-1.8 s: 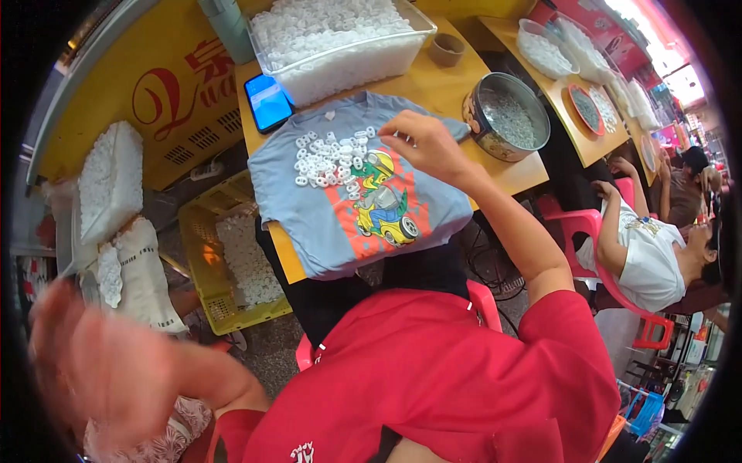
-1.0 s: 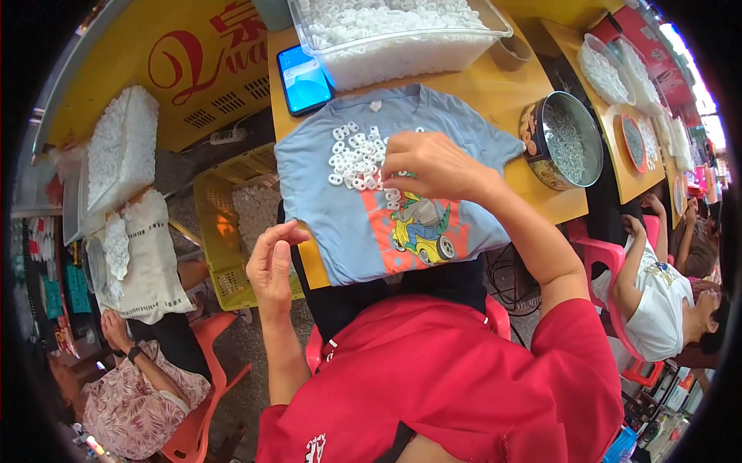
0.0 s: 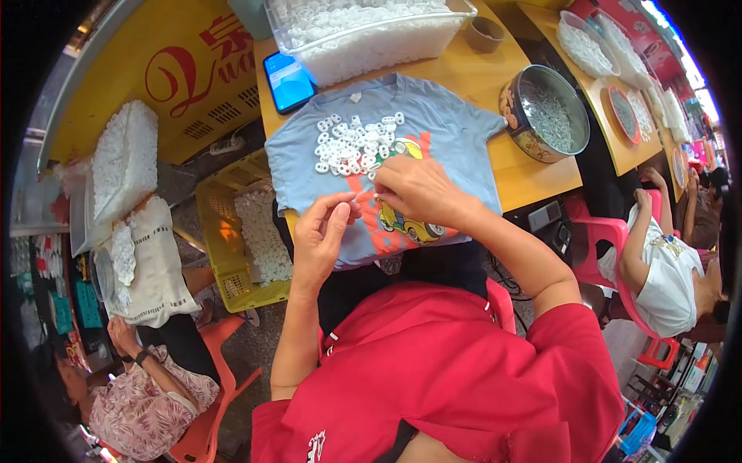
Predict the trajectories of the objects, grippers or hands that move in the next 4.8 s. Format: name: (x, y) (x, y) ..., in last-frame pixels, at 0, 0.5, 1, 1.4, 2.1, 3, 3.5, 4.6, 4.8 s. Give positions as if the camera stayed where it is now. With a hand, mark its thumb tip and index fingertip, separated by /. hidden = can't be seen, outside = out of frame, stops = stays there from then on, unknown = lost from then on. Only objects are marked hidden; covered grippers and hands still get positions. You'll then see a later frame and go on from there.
small white plastic insert: hidden (377, 216) (414, 205) (414, 200) (412, 201) (416, 200) (416, 202) (406, 195) (404, 192)
pinch of small metal springs: hidden hidden hidden hidden (528, 126) (442, 132) (441, 150) hidden hidden
left hand: (346, 208)/(353, 197) (372, 218)/(377, 211) (406, 209)/(408, 207) (409, 203)/(409, 201) (406, 204)/(409, 202) (409, 205)/(412, 200) (409, 205)/(412, 201) (402, 199)/(404, 195) (400, 195)/(398, 193)
right hand: (384, 194)/(386, 186) (387, 218)/(383, 211) (437, 199)/(435, 192) (552, 112)/(550, 105) (533, 127)/(532, 123) (444, 138)/(438, 132) (458, 150)/(454, 139) (446, 162)/(451, 157) (446, 164)/(448, 158)

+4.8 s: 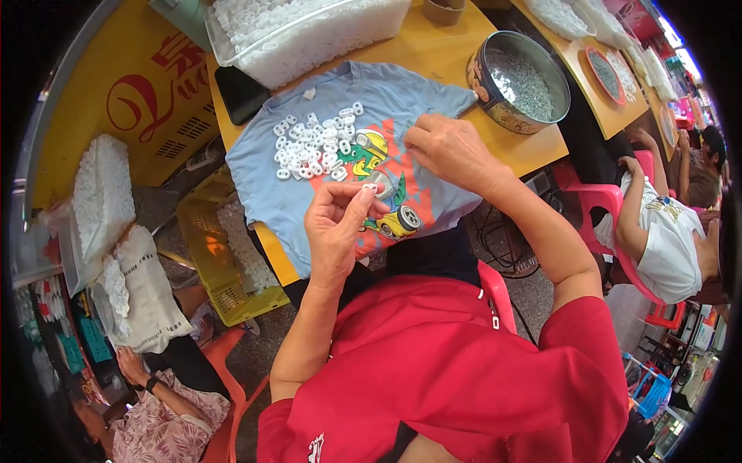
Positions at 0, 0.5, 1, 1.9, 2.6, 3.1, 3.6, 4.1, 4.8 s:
small white plastic insert: (371, 188) (356, 190) (349, 188) (374, 183) (360, 177) (358, 175) (361, 176) stops
tiny metal spring: hidden hidden hidden (381, 176) (368, 177) (366, 170) (368, 173) (369, 174) hidden
left hand: (366, 192)/(365, 189) (353, 194)/(349, 191) (347, 194)/(343, 185) (371, 186)/(373, 176) (359, 184)/(357, 172) (353, 180)/(354, 174) (359, 182)/(360, 173) (362, 187)/(360, 181) (365, 187)/(363, 184)
right hand: (417, 149)/(419, 143) (413, 151)/(416, 144) (414, 151)/(418, 144) (390, 168)/(387, 160) (377, 182)/(367, 169) (378, 180)/(377, 169) (378, 171)/(376, 172) (377, 170)/(376, 175) (378, 175)/(383, 174)

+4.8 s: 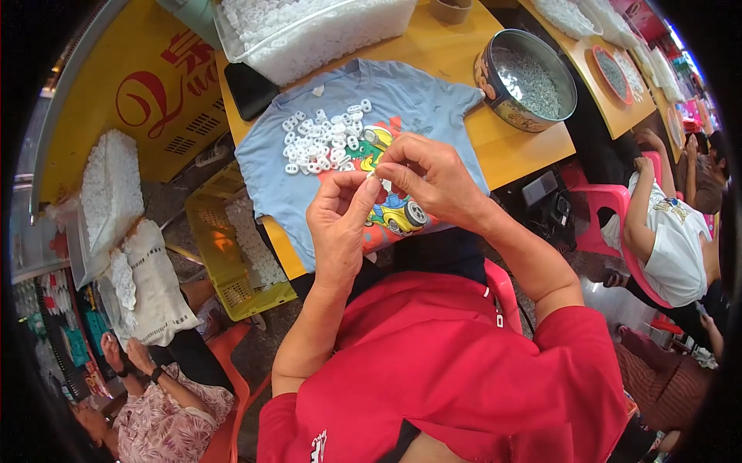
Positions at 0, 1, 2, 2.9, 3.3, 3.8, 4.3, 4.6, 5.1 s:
small white plastic insert: (372, 175) (367, 176) hidden (378, 200) (384, 212) (358, 208) (336, 204) (334, 196) (348, 178)
white oval plastic shell: (365, 105) (365, 105) (365, 105) (365, 105) (365, 105) (365, 105) (373, 105) (377, 105) (369, 147)
left hand: (372, 181)/(371, 178) (364, 179)/(363, 179) (364, 179)/(366, 186) (368, 201)/(372, 211) (379, 213)/(383, 217) (347, 201)/(357, 213) (327, 206)/(336, 221) (323, 196)/(336, 211) (336, 181)/(350, 197)
right hand: (385, 170)/(390, 169) (384, 177)/(386, 164) (377, 183)/(385, 180) (394, 205)/(402, 199) (394, 223)/(412, 216) (371, 177)/(370, 175) (379, 107)/(375, 97) (384, 108)/(375, 105) (388, 144)/(360, 142)

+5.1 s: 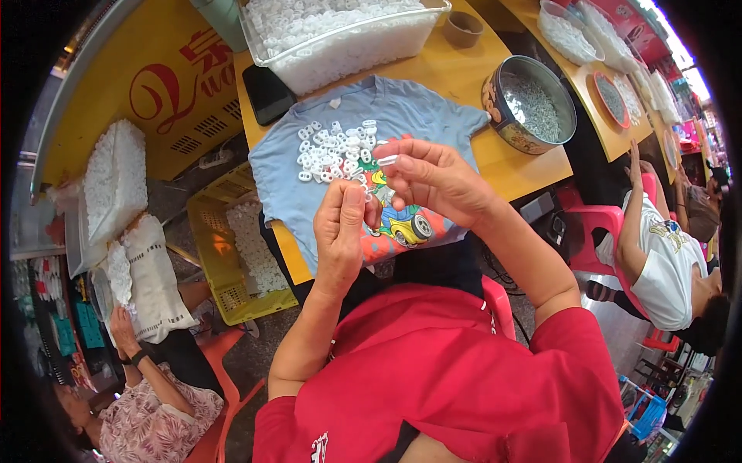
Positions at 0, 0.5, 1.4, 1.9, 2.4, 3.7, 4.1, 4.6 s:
white oval plastic shell: (387, 160) (382, 175) (372, 175) (367, 174) (362, 175) (323, 201) (322, 222) (311, 221)
right hand: (405, 159)/(377, 155) (391, 174)/(370, 165) (383, 179)/(367, 166) (379, 177)/(365, 165) (375, 177)/(360, 165) (336, 200)/(320, 191) (339, 217)/(319, 204) (329, 225)/(311, 212)

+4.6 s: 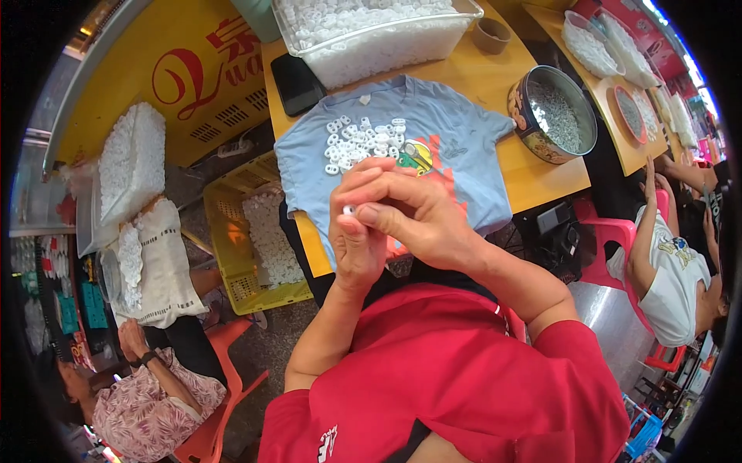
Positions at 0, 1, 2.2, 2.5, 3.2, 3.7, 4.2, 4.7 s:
left hand: (336, 232)/(376, 169) (344, 194)/(369, 173) (367, 203)/(378, 188) (367, 203)/(377, 190) (336, 200)/(352, 185) (335, 199)/(352, 183) unknown
right hand: (362, 217)/(344, 203) (408, 120)/(400, 113) (398, 160)/(397, 149) (404, 161)/(404, 150) (391, 179)/(394, 169) (386, 176)/(386, 168) (380, 175)/(379, 169) (391, 171)/(393, 166)

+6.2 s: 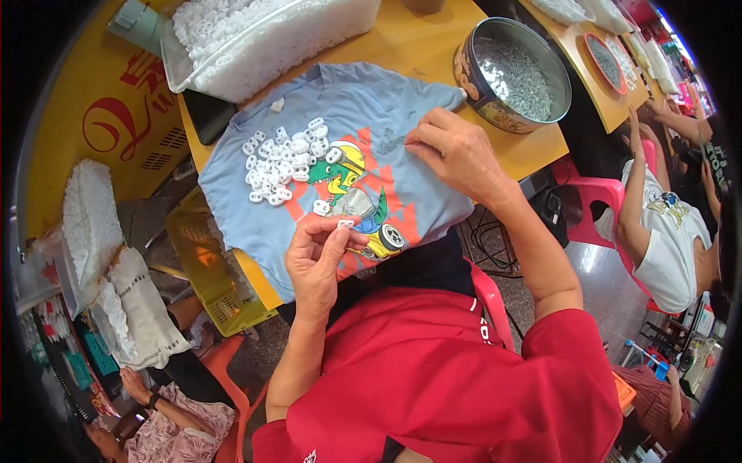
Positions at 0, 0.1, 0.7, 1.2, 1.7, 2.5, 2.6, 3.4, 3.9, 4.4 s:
small white plastic insert: (345, 225) (346, 224) (346, 226) (345, 224) (338, 222) (331, 226) stops
left hand: (341, 230)/(340, 224) (342, 230)/(340, 224) (343, 231)/(341, 225) (341, 232)/(339, 224) (336, 230)/(333, 222) (328, 235)/(326, 225) stops

